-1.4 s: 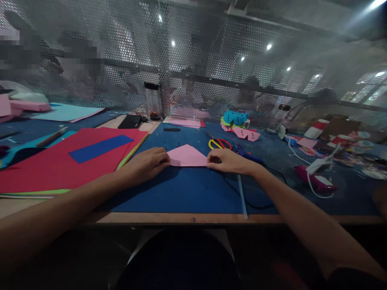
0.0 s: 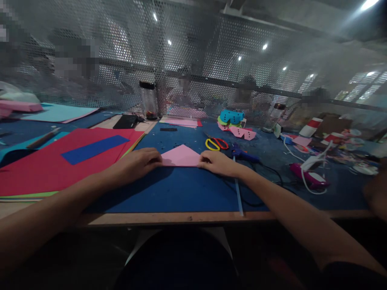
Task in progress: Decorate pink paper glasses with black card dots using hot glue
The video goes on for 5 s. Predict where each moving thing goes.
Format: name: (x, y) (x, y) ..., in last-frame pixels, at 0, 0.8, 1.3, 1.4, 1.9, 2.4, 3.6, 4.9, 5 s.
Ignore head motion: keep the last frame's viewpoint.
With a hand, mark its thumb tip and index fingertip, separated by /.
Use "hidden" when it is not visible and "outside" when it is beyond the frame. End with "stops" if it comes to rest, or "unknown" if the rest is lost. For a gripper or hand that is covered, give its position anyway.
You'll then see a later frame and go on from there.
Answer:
left hand: (161, 162)/(160, 164) (158, 162)/(156, 163) (154, 162)/(152, 163) (154, 161)/(151, 163) (152, 162)/(150, 162) stops
right hand: (198, 165)/(202, 165) (198, 165)/(201, 166) (198, 165)/(201, 165) (198, 165)/(201, 166) (198, 165)/(202, 166) (198, 164)/(201, 165) (198, 163)/(204, 165) (205, 164)/(210, 165) (205, 164)/(211, 166)

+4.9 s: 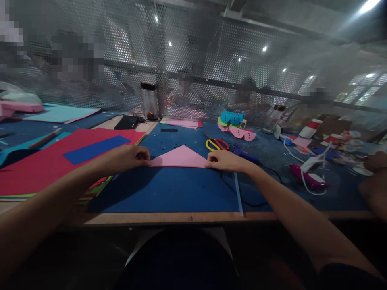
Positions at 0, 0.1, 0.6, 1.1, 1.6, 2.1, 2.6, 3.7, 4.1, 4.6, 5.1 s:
left hand: (151, 163)/(148, 163) (150, 163)/(148, 163) (150, 162)/(147, 163) (152, 162)/(148, 163) (152, 162)/(151, 163) (170, 166)/(168, 165) (172, 164)/(168, 166) (175, 163)/(167, 166) (176, 163)/(168, 165) (175, 163)/(171, 163) (171, 162)/(171, 163)
right hand: (205, 165)/(210, 166) (205, 165)/(211, 166) (206, 165)/(211, 166) (206, 165)/(211, 166) (206, 165)/(211, 166) (205, 165)/(211, 166) (206, 165)/(211, 166) (193, 165)/(196, 165) (193, 165)/(197, 166) (194, 165)/(200, 165) (196, 163)/(200, 165)

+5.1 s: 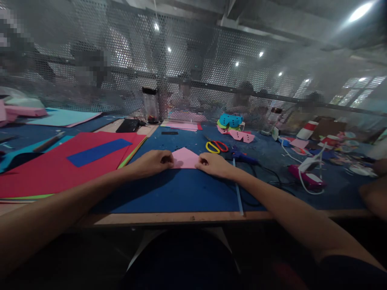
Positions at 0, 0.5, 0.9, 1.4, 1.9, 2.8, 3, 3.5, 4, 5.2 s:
left hand: (172, 164)/(172, 165) (172, 165)/(172, 165) (173, 164)/(172, 165) (174, 164)/(174, 165) (175, 165)/(182, 167) stops
right hand: (196, 165)/(200, 166) (197, 165)/(200, 166) (198, 165)/(201, 166) (198, 165)/(202, 166) (199, 165)/(202, 166) (199, 166)/(204, 166) (201, 165)/(205, 166) (201, 166)/(206, 166) (203, 166)/(207, 167) (205, 167)/(210, 167)

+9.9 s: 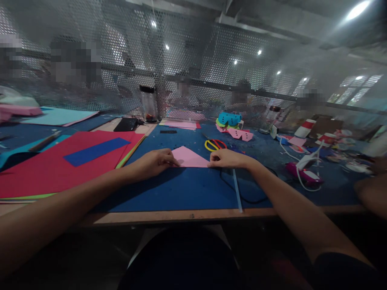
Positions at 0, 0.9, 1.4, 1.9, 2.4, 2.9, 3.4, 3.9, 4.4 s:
left hand: (174, 163)/(180, 167) (175, 163)/(180, 167) (173, 163)/(181, 167) (174, 163)/(180, 166) (173, 163)/(180, 166) (169, 163)/(177, 167) (168, 163)/(170, 164) (169, 165)/(163, 167) (166, 164)/(158, 166)
right hand: (208, 167)/(215, 166) (211, 167)/(217, 166) (213, 167)/(217, 166) (216, 167)/(218, 167) (223, 166)/(217, 166) (184, 163)/(185, 164) (181, 164)/(184, 165) stops

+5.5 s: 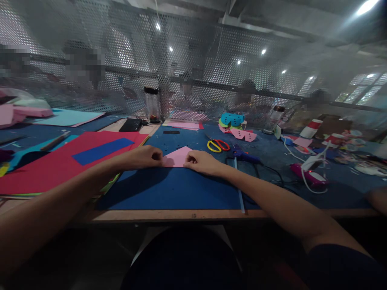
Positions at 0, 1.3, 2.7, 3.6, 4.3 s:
left hand: (166, 165)/(159, 166) (162, 165)/(155, 166) (162, 158)/(161, 158) (181, 164)/(181, 165) (177, 165)/(177, 165)
right hand: (184, 165)/(187, 164) (185, 165)/(187, 164) (186, 165)/(187, 164) (188, 165)/(189, 165) (195, 166)/(193, 165)

